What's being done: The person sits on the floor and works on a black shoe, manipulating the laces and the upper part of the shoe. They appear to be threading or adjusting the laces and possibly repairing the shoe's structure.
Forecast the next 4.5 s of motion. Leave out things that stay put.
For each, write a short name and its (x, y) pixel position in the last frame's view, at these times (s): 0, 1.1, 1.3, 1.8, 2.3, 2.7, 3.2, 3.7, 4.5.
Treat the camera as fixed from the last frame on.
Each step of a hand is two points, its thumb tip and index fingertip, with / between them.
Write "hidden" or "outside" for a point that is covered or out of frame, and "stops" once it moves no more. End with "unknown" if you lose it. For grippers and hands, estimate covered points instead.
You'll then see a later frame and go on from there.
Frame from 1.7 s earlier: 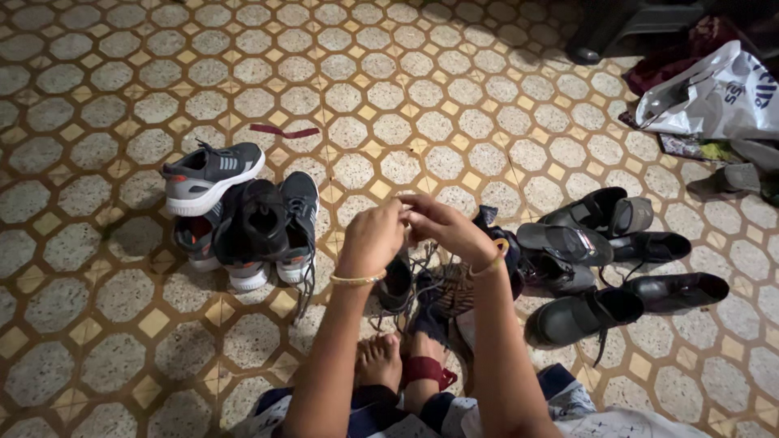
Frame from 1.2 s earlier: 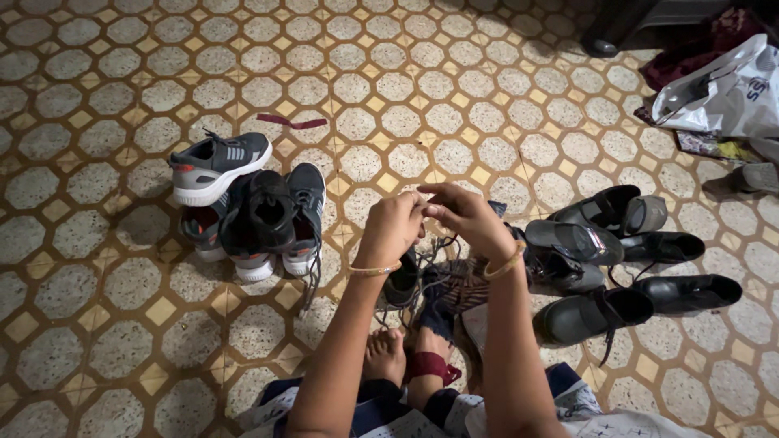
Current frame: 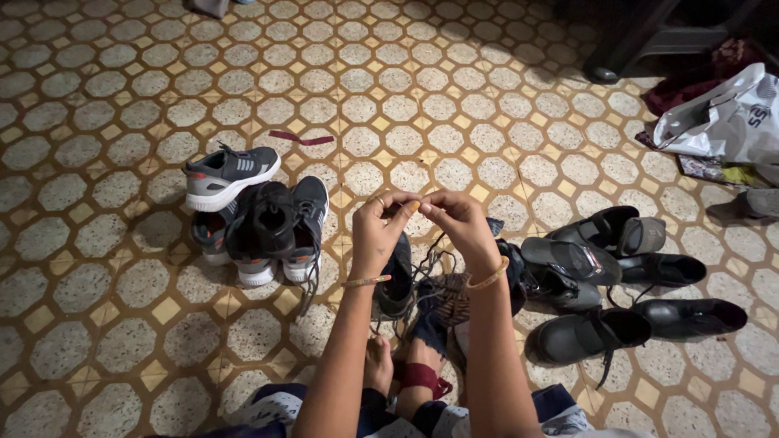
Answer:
black lace-up shoe: (394, 275) (392, 264) (393, 260) (395, 262) (394, 262) (394, 260) (397, 259) (370, 251) (380, 253)
black shoelace: (432, 253) (419, 273) (439, 262) (444, 264) (442, 261) (442, 259) (372, 243) (389, 251) (439, 255)
left hand: (416, 203)/(416, 197) (387, 268)/(381, 257) (382, 265)/(383, 259) (389, 260)/(384, 258) (388, 260)/(384, 258) (388, 256)/(385, 257) (342, 225)/(344, 229) (359, 224)/(348, 224) (379, 254)/(382, 259)
right hand: (425, 209)/(420, 207) (418, 225)/(415, 231) (399, 251)/(396, 254) (399, 261)/(403, 259) (394, 261)/(399, 259) (397, 259)/(399, 258) (389, 266)/(401, 259) (379, 273)/(392, 261) (382, 259)/(388, 262)

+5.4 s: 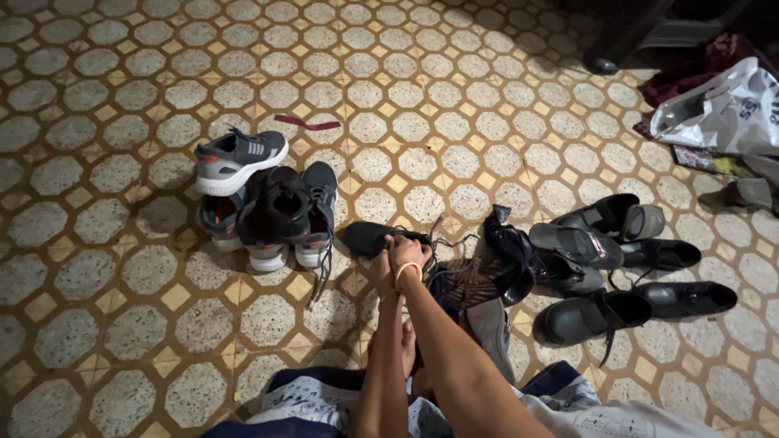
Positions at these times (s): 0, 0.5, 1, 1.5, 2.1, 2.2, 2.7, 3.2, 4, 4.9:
black lace-up shoe: (382, 240) (395, 228) (400, 222) (394, 221) (401, 229) (402, 228) (397, 230) (406, 228) (409, 233) (399, 229)
black shoelace: (446, 241) (456, 229) (457, 222) (451, 220) (407, 256) (406, 258) (414, 254) (402, 254) (410, 259) (418, 213)
left hand: (389, 232)/(395, 238) (380, 227)/(381, 234) (390, 214)/(394, 225) (404, 229)/(402, 228) (410, 225)/(405, 227) (408, 220)/(404, 223) (399, 232)/(395, 232) (404, 223)/(400, 234) (410, 249)/(402, 257) (398, 219)/(404, 233)
right hand: (389, 236)/(394, 244) (404, 233)/(409, 228) (415, 228)/(418, 218) (433, 213)/(418, 215) (428, 215)/(417, 227) (418, 219)/(408, 232) (447, 215)/(434, 224) (410, 232)/(401, 243) (417, 242)/(419, 244) (408, 226)/(411, 230)

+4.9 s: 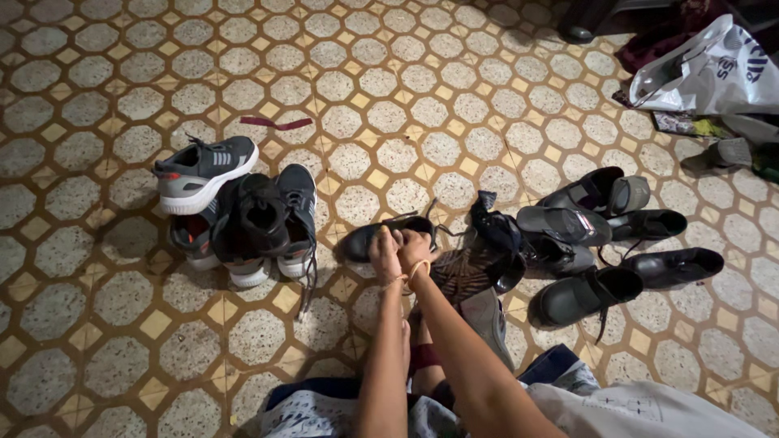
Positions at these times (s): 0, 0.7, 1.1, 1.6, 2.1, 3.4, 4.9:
black lace-up shoe: (383, 238) (420, 208) (419, 212) (412, 223) (407, 248) stops
black shoelace: (402, 219) (404, 232) (356, 207) (337, 195) (352, 207) (384, 183) (387, 190)
left hand: (382, 228)/(390, 242) (359, 191)/(372, 208) (289, 183)/(305, 206) (240, 155)/(262, 180) (285, 162)/(302, 188) (403, 192)/(369, 143) (399, 187)/(385, 159)
right hand: (393, 232)/(397, 236) (424, 208)/(429, 213) (430, 220)/(435, 212) (417, 231)/(425, 228) (399, 201)/(391, 198) (404, 189)/(393, 192) (393, 202)/(381, 199)

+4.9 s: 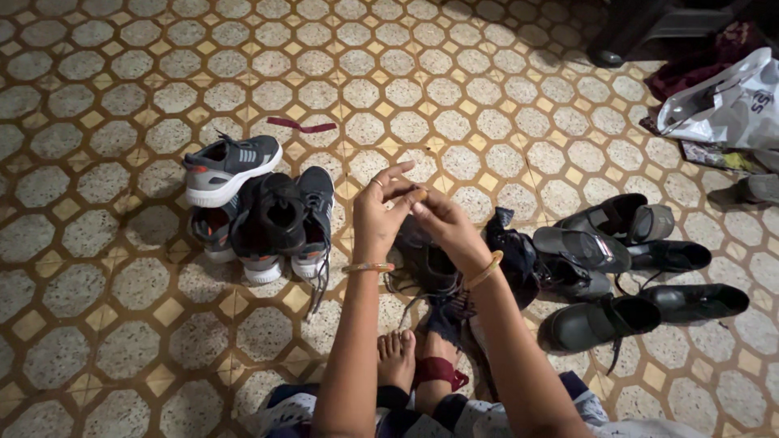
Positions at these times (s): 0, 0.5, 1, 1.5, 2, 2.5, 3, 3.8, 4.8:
black lace-up shoe: (427, 258) (427, 258) (427, 258) (419, 243) (403, 243) stops
black shoelace: (411, 195) (448, 212) (414, 177) (433, 235) (415, 256) (428, 243) (420, 249) (430, 242) (406, 221)
left hand: (424, 192)/(413, 163) (397, 184)/(393, 163) (421, 193)/(430, 203) (414, 245)/(404, 245) (393, 233)/(386, 233) (386, 233)/(380, 232) (379, 228)/(370, 229) (382, 207)/(383, 213) (403, 186)/(414, 178)
right hand: (416, 206)/(404, 203) (455, 179)/(435, 192) (447, 193)/(436, 181) (436, 248)/(433, 226) (420, 260)/(422, 254) (445, 245)/(446, 241) (427, 251)/(429, 249) (442, 243)/(439, 244) (417, 235)/(414, 229)

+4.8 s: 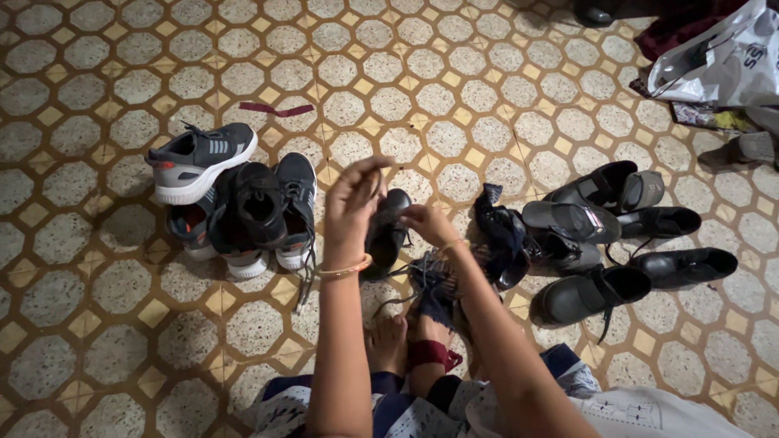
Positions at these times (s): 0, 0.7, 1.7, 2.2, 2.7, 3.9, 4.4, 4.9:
black shoelace: (387, 209) (397, 213) (387, 224) (397, 230) stops
left hand: (378, 177)/(389, 167) (389, 200)/(390, 197) (387, 225)/(378, 221) (394, 226)/(390, 222) stops
right hand: (402, 221)/(399, 215) (387, 237)/(402, 215) (400, 232)/(405, 222) stops

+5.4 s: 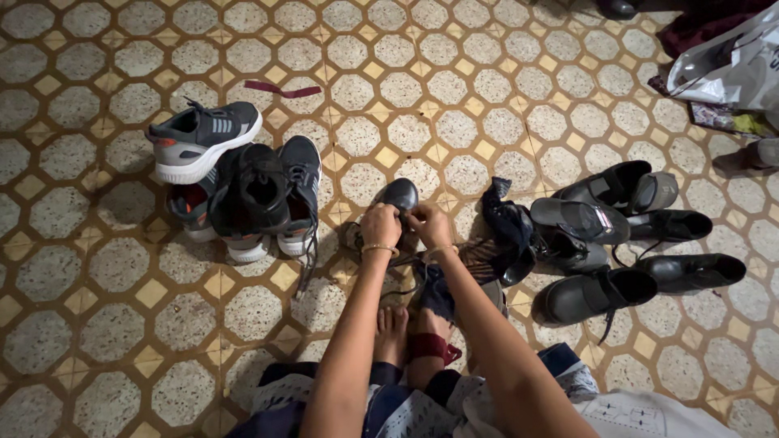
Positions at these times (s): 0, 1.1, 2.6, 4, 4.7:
black lace-up shoe: (397, 219) (387, 214) (381, 220) (382, 227) (389, 217)
black shoelace: (403, 214) (397, 219) (350, 197) (370, 200) (361, 194)
left hand: (396, 214)/(396, 212) (392, 222)/(382, 223) (369, 197)/(365, 210) (388, 225)/(379, 230) (394, 205)/(386, 215)
right hand: (408, 217)/(411, 215) (401, 218)/(406, 212) (419, 205)/(411, 229) (439, 224)/(425, 231) (428, 207)/(415, 221)

